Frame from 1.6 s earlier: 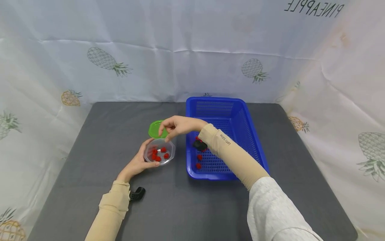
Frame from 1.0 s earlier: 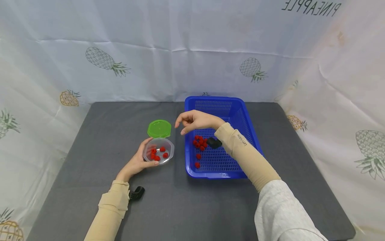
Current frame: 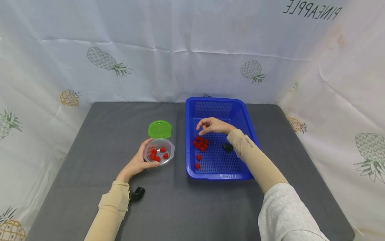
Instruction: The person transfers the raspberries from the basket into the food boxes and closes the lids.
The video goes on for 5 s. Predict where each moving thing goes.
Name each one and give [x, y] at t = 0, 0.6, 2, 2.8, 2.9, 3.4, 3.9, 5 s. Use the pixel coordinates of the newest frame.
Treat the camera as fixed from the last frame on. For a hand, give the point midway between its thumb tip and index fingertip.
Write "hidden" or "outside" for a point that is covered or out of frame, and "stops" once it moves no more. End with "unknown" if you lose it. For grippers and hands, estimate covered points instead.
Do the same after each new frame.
red raspberry: [197, 139] [197, 139] [198, 139] [197, 138] [198, 137] [199, 132] [200, 129] [185, 123]
right hand: [198, 132] [199, 136] [199, 139] [198, 138] [198, 138] [198, 134] [200, 130] [185, 124]

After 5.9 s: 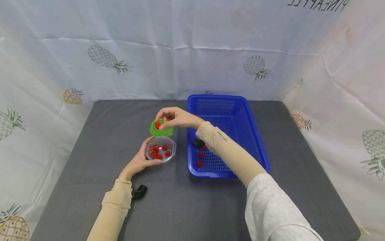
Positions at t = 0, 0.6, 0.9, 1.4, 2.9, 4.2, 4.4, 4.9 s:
red raspberry: [158, 125] [151, 136] [154, 142] [157, 143] [160, 152] stops
right hand: [157, 126] [151, 137] [153, 143] [155, 144] [158, 140] [182, 128] [187, 128] [197, 125]

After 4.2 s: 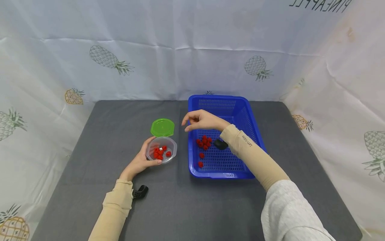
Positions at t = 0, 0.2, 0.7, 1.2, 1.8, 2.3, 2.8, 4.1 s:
right hand: [183, 129] [188, 128] [198, 126] [204, 130] [209, 137] [210, 140] [211, 142] [209, 139]

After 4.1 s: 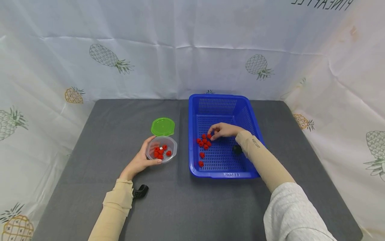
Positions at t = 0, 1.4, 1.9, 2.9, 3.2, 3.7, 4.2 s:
red raspberry: [209, 136] [206, 125] [201, 122] [178, 122] [168, 127] [156, 128] [152, 131]
right hand: [210, 138] [207, 127] [201, 123] [178, 124] [168, 128] [155, 130] [151, 133]

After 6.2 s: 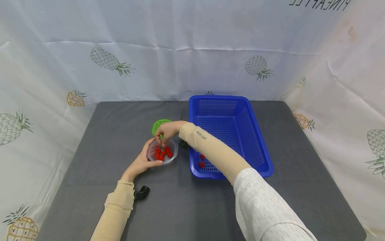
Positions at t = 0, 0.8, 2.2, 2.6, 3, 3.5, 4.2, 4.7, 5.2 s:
right hand: [160, 146] [157, 146] [189, 127] [199, 129] [204, 132] [204, 136] [205, 137] stops

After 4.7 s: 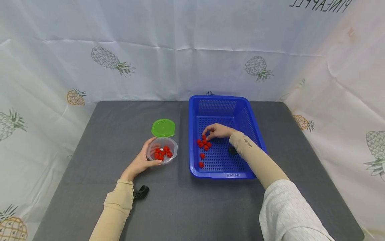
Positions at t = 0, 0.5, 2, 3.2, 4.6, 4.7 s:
red raspberry: [204, 137] [204, 137] [203, 128] [179, 120] [151, 135] [152, 137]
right hand: [204, 138] [203, 139] [202, 130] [178, 122] [150, 137] [150, 139]

